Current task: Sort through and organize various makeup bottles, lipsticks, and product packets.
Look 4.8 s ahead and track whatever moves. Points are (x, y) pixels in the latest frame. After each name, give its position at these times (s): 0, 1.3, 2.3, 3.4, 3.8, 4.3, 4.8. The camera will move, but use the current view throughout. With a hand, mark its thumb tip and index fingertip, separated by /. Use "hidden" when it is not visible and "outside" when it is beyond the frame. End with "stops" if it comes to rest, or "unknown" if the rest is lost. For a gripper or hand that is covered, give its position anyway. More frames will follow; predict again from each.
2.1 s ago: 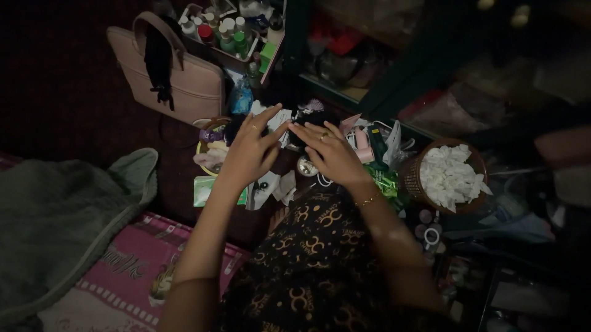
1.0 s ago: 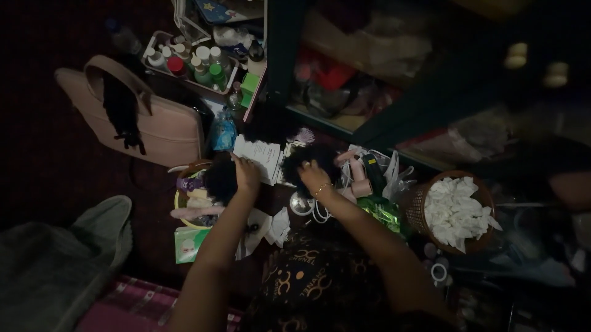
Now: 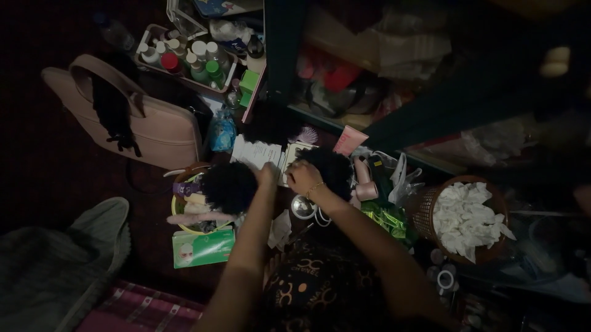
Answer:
stack of white sheet-mask packets: (257, 157) (251, 153) (281, 157) (320, 181) (325, 173) (337, 165) (341, 168)
black fluffy scrunchie: (323, 169) (321, 172) (328, 169) (295, 132) stops
left hand: (269, 159)/(254, 156) (260, 153)/(270, 150) (296, 170)/(287, 165) (316, 201)/(296, 166) (325, 181)/(296, 163) (275, 175)/(283, 173) (267, 157)/(272, 158)
right hand: (289, 178)/(288, 175) (296, 168)/(289, 165) (306, 159)/(295, 161) (343, 179)/(347, 129) (331, 171)/(328, 157) (346, 162)/(336, 161) (349, 170)/(339, 164)

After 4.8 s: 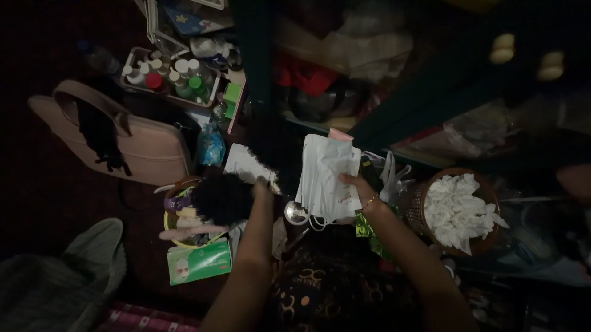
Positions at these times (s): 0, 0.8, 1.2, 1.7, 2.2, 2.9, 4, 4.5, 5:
stack of white sheet-mask packets: (329, 176) (330, 169) (351, 164) (375, 175) (469, 221) outside hidden hidden hidden
white packet with blue print: (249, 166) (280, 185) (375, 239) hidden hidden hidden hidden hidden hidden
left hand: (260, 169)/(265, 169) (282, 190)/(277, 180) (294, 218)/(293, 205) (335, 218)/(326, 164) (456, 246)/(393, 166) unknown
right hand: (341, 175)/(331, 171) (343, 167)/(332, 163) (367, 160)/(352, 152) (399, 168)/(370, 152) (527, 210)/(465, 159) unknown

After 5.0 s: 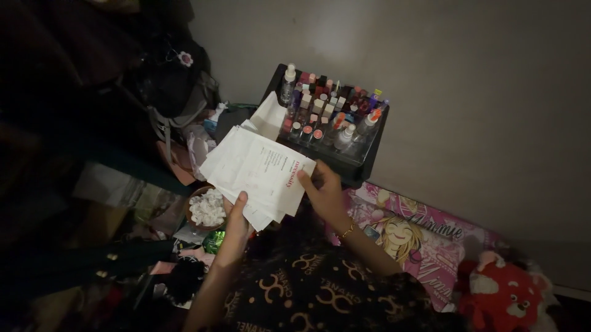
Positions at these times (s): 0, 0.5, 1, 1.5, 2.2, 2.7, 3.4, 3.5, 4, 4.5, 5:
stack of white sheet-mask packets: (254, 177) (252, 163) (263, 147) (256, 151) (192, 178) (180, 180) (206, 159) (210, 160) (208, 162) (196, 163) (209, 156)
folded white tissue: (268, 116) (268, 116) (268, 116) (268, 116) (249, 139) (241, 141) (309, 156) (308, 155) (309, 169) (306, 176) (306, 176)
clear dropper bottle with white cap: (288, 84) (288, 84) (288, 84) (288, 84) (288, 84) (288, 84) (288, 84) (288, 84) (288, 84) (275, 86) (283, 89)
left hand: (246, 193)/(233, 174) (248, 181)/(235, 164) (263, 166)/(255, 150) (247, 165)/(240, 151) (177, 192)/(184, 177) (164, 195)/(172, 178) (189, 172)/(200, 156) (193, 171)/(205, 156) (193, 175)/(202, 159) (181, 176)/(187, 159) (192, 170)/(203, 154)
right hand: (298, 174)/(299, 172) (282, 170)/(288, 157) (292, 164)/(304, 146) (284, 162)/(290, 144) (248, 126)/(224, 123) (240, 125)/(233, 127) (315, 155)/(307, 151) (313, 156)/(305, 152) (296, 153)/(296, 145) (268, 78)/(275, 72) (289, 85)/(294, 73)

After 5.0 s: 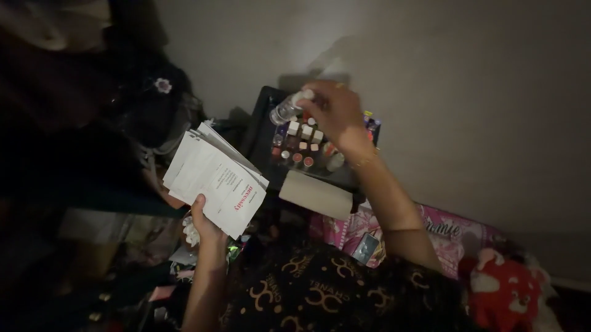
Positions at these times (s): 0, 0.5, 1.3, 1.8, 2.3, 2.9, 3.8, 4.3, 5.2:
stack of white sheet-mask packets: (216, 180) (231, 180) (243, 173) (243, 173) (246, 173) (245, 175) (245, 177) (234, 182) (218, 176)
clear dropper bottle with white cap: (290, 107) (378, 164) (365, 161) (361, 157) stops
left hand: (200, 197)/(209, 179) (216, 194)/(223, 174) (227, 187)/(236, 168) (230, 187)/(239, 167) (231, 190)/(238, 170) (230, 190)/(236, 170) (233, 192)/(232, 171) (221, 197)/(225, 177) (212, 194)/(220, 176)
right hand: (300, 103)/(305, 91) (391, 158)/(395, 147) (369, 159)/(364, 149) (369, 158)/(377, 137) (355, 167)/(368, 130) (352, 166)/(367, 131) (296, 185)/(293, 164) (274, 196)/(274, 183) (306, 162)/(310, 159)

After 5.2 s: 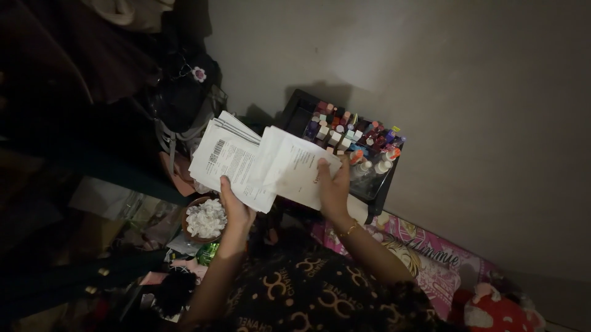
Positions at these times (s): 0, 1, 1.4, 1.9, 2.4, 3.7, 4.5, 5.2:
stack of white sheet-mask packets: (231, 161) (246, 159) (246, 154) (237, 148) (230, 159) (218, 161) (222, 160) (241, 149)
smaller bunch of white sheet-mask packets: (300, 168) (258, 177) (258, 174) (268, 168) (319, 112) (299, 132) (315, 138) (303, 154)
left hand: (222, 177)/(232, 163) (237, 185)/(236, 163) (238, 182)/(246, 165) (221, 189)/(242, 160) (210, 181)/(223, 166) (201, 190)/(214, 170) (204, 188)/(218, 170) (246, 160)/(232, 149)
right hand: (321, 160)/(325, 159) (275, 186)/(285, 167) (269, 192)/(279, 171) (277, 176)/(278, 171) (341, 114)/(351, 94) (312, 116)/(302, 106) (350, 122)/(321, 132) (312, 133)/(294, 141)

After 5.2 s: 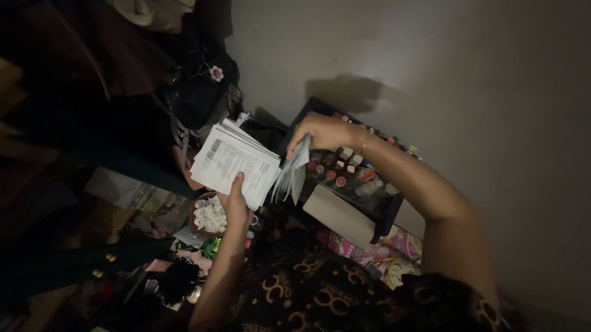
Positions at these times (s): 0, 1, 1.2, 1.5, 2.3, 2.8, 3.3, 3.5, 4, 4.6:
stack of white sheet-mask packets: (235, 164) (228, 167) (229, 167) (232, 167) (235, 169) (236, 169) (238, 171) (249, 182) (257, 191) (254, 192)
smaller bunch of white sheet-mask packets: (294, 171) (295, 155) (298, 154) (305, 150) (318, 133) (319, 126) stops
left hand: (239, 175)/(227, 163) (231, 176)/(221, 165) (232, 177)/(223, 165) (235, 177)/(227, 166) (238, 179)/(228, 167) (238, 180)/(229, 167) (239, 185)/(230, 171) (246, 197)/(242, 182) (260, 204)/(255, 187) (258, 203)/(248, 186)
right hand: (305, 152)/(286, 157) (300, 143)/(292, 136) (305, 144)/(297, 135) (313, 137)/(305, 134) (332, 120)/(316, 127) (337, 125)/(307, 112) (308, 157)/(303, 153) (293, 168)/(287, 157) (267, 176)/(263, 154) (250, 176)/(251, 152)

